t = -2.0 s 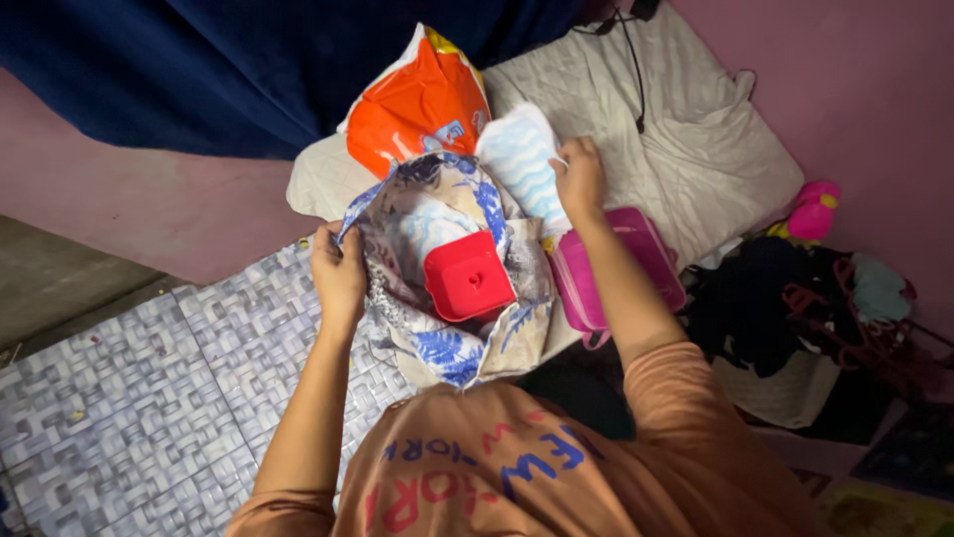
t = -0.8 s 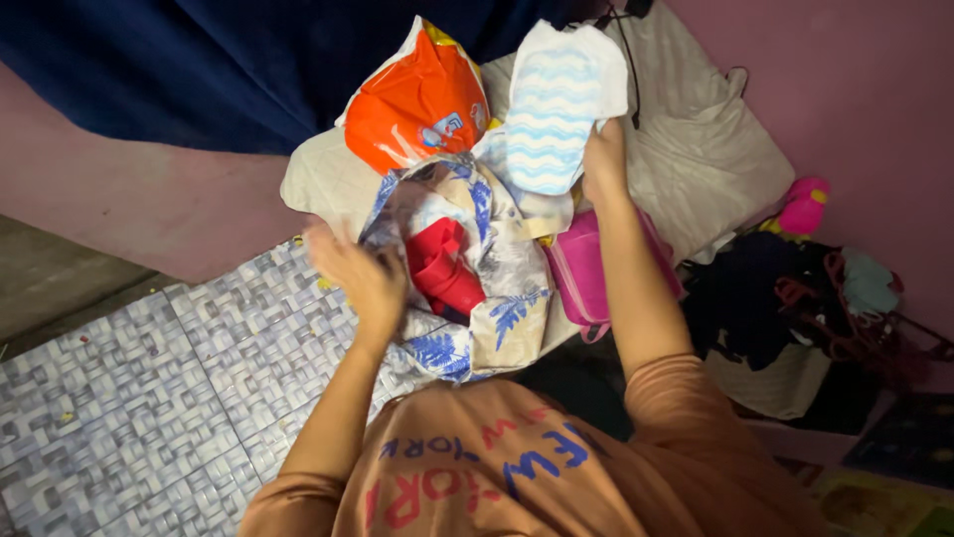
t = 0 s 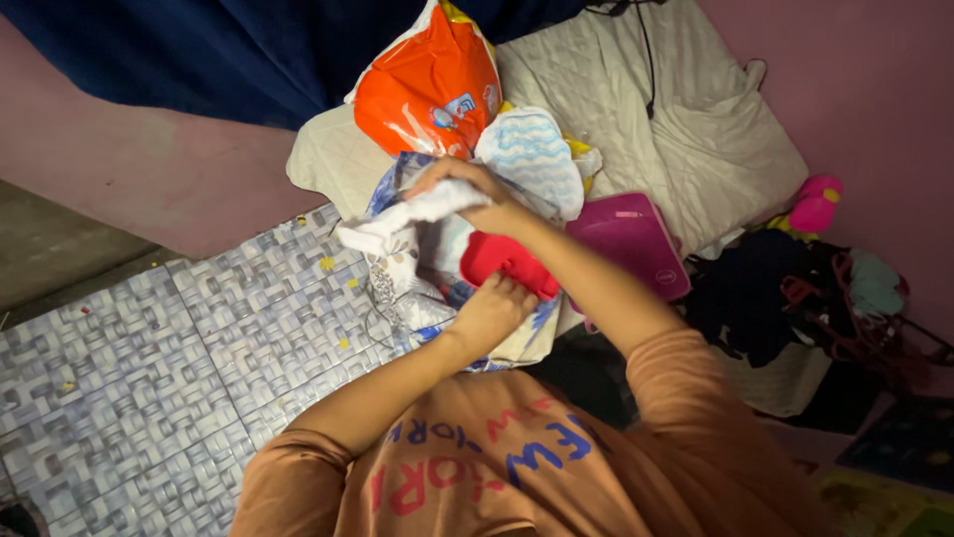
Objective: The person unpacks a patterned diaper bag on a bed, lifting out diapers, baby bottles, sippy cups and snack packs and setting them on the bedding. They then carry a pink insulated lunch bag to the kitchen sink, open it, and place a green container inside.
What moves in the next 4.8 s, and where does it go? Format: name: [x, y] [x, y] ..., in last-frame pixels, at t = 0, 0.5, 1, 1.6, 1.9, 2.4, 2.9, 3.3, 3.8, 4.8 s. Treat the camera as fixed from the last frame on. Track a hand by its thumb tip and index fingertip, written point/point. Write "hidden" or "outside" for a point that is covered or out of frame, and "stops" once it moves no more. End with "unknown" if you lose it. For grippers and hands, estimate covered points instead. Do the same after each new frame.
blue and white leaf-patterned bag: [440, 276] [455, 288] [450, 278] [445, 275] [452, 268] [455, 266] [469, 285] [467, 285] [457, 277] [507, 271]
white diaper with blue waves: [414, 216] [431, 206] [438, 239] [440, 217] [442, 238] [442, 238] [442, 238] [442, 238] [442, 238] hidden
tall red plastic container: [507, 264] [509, 298] [509, 298] [509, 298] [509, 298] [520, 281] [532, 200] [501, 258] [523, 260] [530, 263]
left hand: [517, 309]/[526, 300] [402, 233]/[382, 211] [365, 200]/[366, 201] [359, 172]/[373, 175] [345, 171]/[362, 172] [377, 188]/[377, 186] [405, 178]/[418, 208] [460, 247]/[451, 244] [355, 207]/[349, 209] [451, 276]/[453, 264]
right hand: [437, 202]/[428, 191] [458, 211]/[457, 185] [466, 238]/[479, 217] [422, 257]/[432, 222] [472, 258]/[489, 239] [506, 240]/[509, 219] [551, 201]/[558, 206] [486, 261]/[515, 202] [507, 253]/[542, 214] [503, 271]/[557, 232]

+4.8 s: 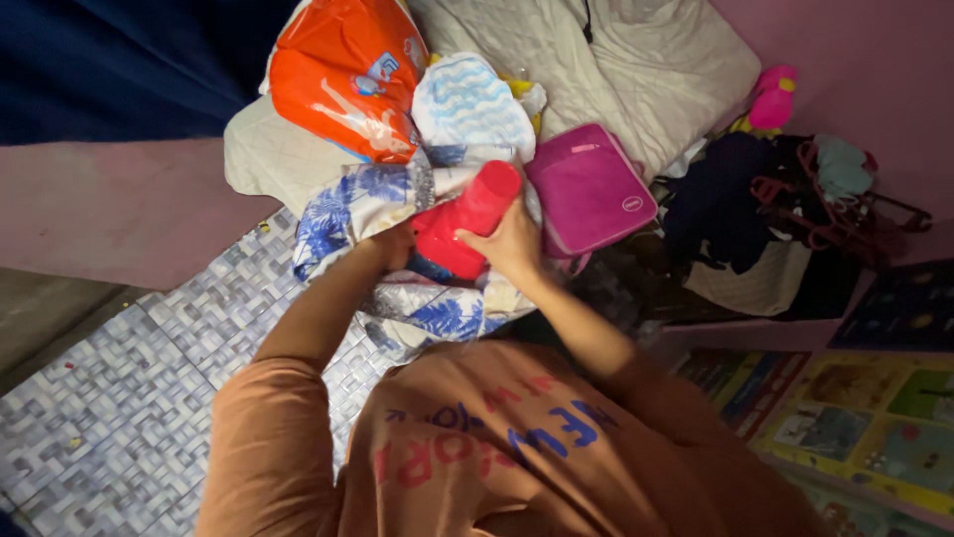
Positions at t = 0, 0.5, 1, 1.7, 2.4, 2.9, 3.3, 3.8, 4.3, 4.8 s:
blue and white leaf-patterned bag: [410, 239] [410, 239] [410, 239] [410, 239] [410, 239] [410, 239] [448, 260] [442, 260] [419, 268] [417, 285]
tall red plastic container: [467, 221] [468, 216] [473, 227] [475, 244] [488, 225] [486, 218] [467, 234] stops
blue sippy cup with red lid: [432, 268] [440, 276] [450, 294] [422, 276] [451, 264] [493, 273] [446, 285] [481, 300] [477, 291] [461, 298]
left hand: [418, 251]/[418, 238] [434, 302]/[419, 271] [464, 254]/[444, 261] [426, 227]/[423, 224] [466, 279]/[443, 243] [479, 303]/[504, 250] [418, 274]/[399, 220] [351, 177]/[304, 149] [329, 235]/[311, 214] [337, 240]/[304, 208]
right hand: [460, 234]/[507, 182] [454, 227]/[500, 182] [466, 253]/[483, 199] [460, 258]/[493, 214] [470, 248]/[508, 198] [502, 225]/[529, 174] [468, 309]/[433, 279] [495, 315]/[472, 290] [498, 320]/[468, 271] [441, 284]/[433, 265]

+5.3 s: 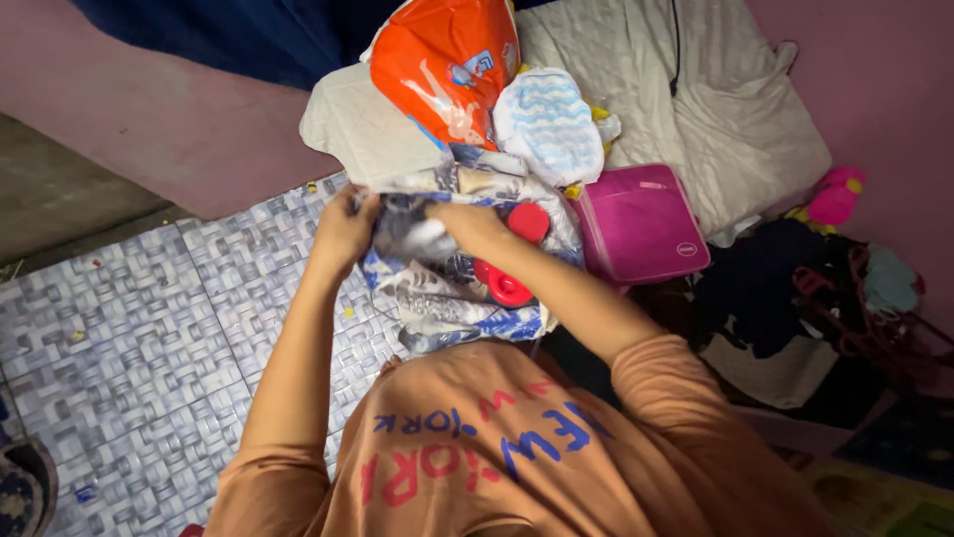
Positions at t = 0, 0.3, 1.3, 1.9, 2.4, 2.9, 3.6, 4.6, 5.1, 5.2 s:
blue and white leaf-patterned bag: [462, 254] [464, 243] [465, 256] [460, 253] [454, 232] [478, 244] [492, 241] [504, 231] stops
white diaper with blue waves: hidden [435, 213] [451, 228] [451, 228] [435, 214] [456, 212] [487, 210] stops
tall red plastic container: [522, 227] [522, 227] [522, 227] [522, 227] [522, 227] [508, 247] [681, 156] [677, 102] [655, 71] [655, 71]
blue sippy cup with red lid: [508, 285] [508, 285] [390, 110] stops
left hand: [377, 194]/[374, 187] [370, 165]/[370, 164] [387, 205]/[386, 195] [375, 184]/[372, 189] [367, 150]/[380, 151] [398, 174]/[394, 168] [428, 174]/[427, 174] [433, 174]/[434, 174] [454, 173]/[450, 169] [452, 177]/[448, 171]
right hand: [440, 231]/[432, 220] [440, 204]/[443, 187] [390, 139]/[423, 80] [390, 136]/[408, 121] [470, 244]/[454, 201] [527, 258]/[505, 221] [660, 207]/[653, 183] [645, 152]/[664, 132] [564, 199]/[569, 187] [602, 153]/[616, 140]

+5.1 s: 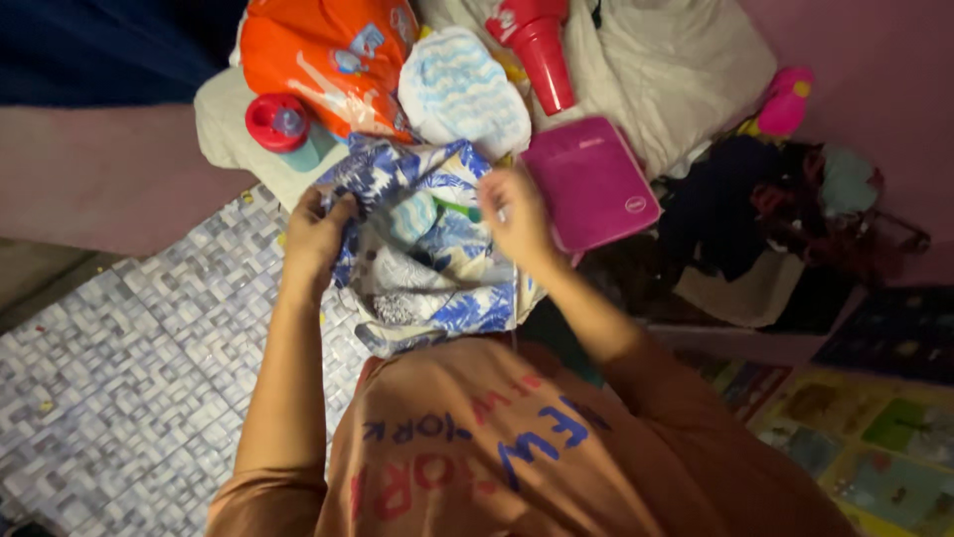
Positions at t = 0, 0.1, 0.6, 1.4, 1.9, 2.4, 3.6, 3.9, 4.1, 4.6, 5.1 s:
tall red plastic container: [537, 42] [537, 42] [533, 20] [596, 57] stops
green sippy cup: [459, 210] [459, 210] hidden hidden [468, 199] [458, 190] [491, 211] [487, 200] [469, 212] [473, 217] [451, 258]
clear plastic cup with straw: hidden hidden hidden hidden hidden hidden [504, 253] [504, 253] [504, 253] [487, 283] [510, 281]
left hand: [351, 195]/[349, 190] [351, 199]/[348, 191] [345, 202]/[344, 196] [343, 191]/[340, 185] [328, 178]/[325, 179] [457, 258]/[447, 236] [504, 241]/[485, 264] [486, 207]/[486, 249] [465, 214]/[458, 216] [472, 187]/[462, 173] [455, 248]/[459, 242]
right hand: [482, 195]/[484, 181] [516, 131]/[528, 114] [537, 72]/[559, 54] [574, 113]/[597, 80] [477, 223]/[485, 191] [471, 209]/[479, 186] [505, 210]/[490, 194] [531, 200]/[506, 180] [529, 217]/[507, 185] [476, 310]/[475, 230] [521, 309]/[498, 241]

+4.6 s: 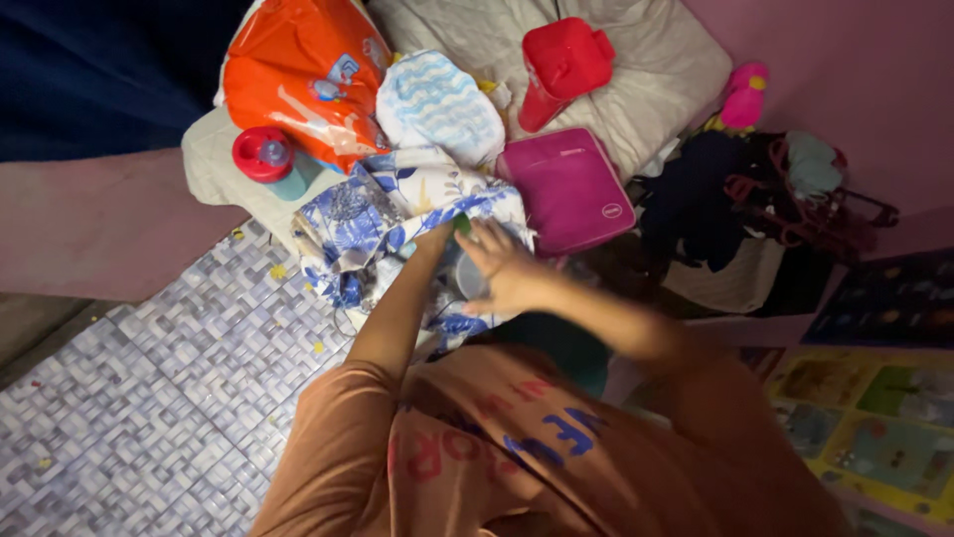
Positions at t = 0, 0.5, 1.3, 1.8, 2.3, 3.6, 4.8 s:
blue sippy cup with red lid: [270, 161] [270, 161] [270, 161] [270, 161] [247, 157] [284, 162] [284, 162]
green sippy cup: [461, 225] [442, 266] [472, 317] [401, 285] [190, 230] [221, 176] [197, 185]
clear plastic cup with straw: [475, 274] [497, 266] [133, 98] [185, 119] [195, 118] stops
left hand: [457, 197]/[447, 185] [445, 256]/[449, 250] [470, 335]/[479, 286] [404, 314]/[380, 269] [239, 235]/[164, 227] [268, 219]/[271, 222] [210, 160]/[181, 155]
right hand: [470, 310]/[462, 233] [512, 300]/[484, 238] [164, 135]/[92, 39] [206, 144]/[167, 47] [251, 183]/[206, 97] [516, 226]/[508, 184] [406, 236]/[409, 215]

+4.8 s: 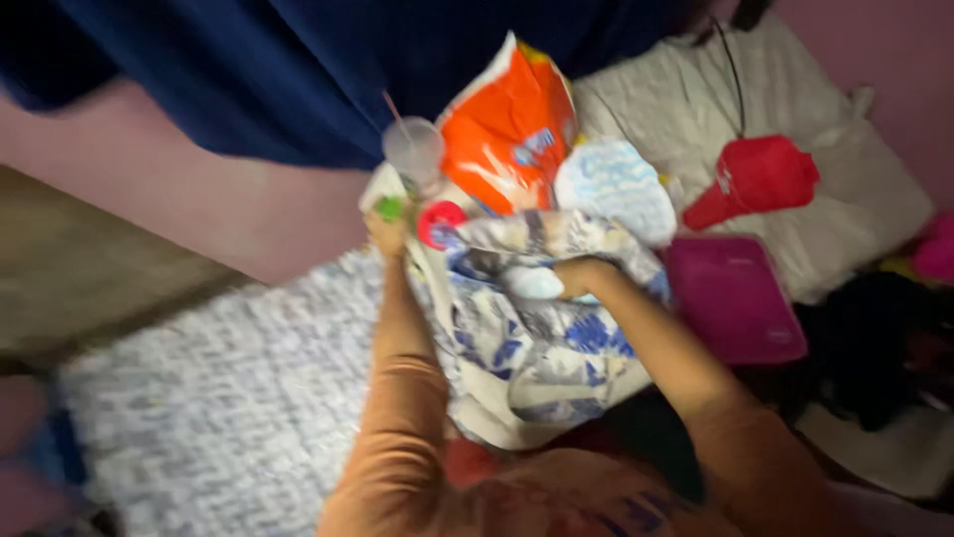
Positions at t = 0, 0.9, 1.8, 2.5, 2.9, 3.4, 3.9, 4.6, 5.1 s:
blue and white leaf-patterned bag: [544, 316] [547, 323] [547, 323] [569, 333] [566, 341] [563, 340] [561, 343] [539, 341] [546, 358]
white diaper with blue waves: [537, 282] hidden hidden [584, 313] [584, 313] [559, 322] [544, 345] [551, 335] [571, 338]
blue sippy cup with red lid: [441, 227] [481, 252] [484, 227] [500, 231] stops
green sippy cup: [391, 209] [430, 235] [447, 213] stops
left hand: [413, 191]/[390, 182] [462, 254]/[436, 246] [444, 252]/[417, 225] [524, 281]/[511, 270] [485, 296]/[478, 298] [486, 327]/[492, 284] [497, 314]/[476, 301] [466, 295]/[484, 297] [477, 324]/[468, 313]
right hand: [552, 300]/[555, 280] [488, 293]/[475, 237] [483, 215]/[508, 208] [544, 236]/[551, 198] [615, 303]/[627, 305] [571, 350]/[576, 311] [574, 370]/[560, 319] [566, 316]/[563, 312] [596, 305]/[582, 294]

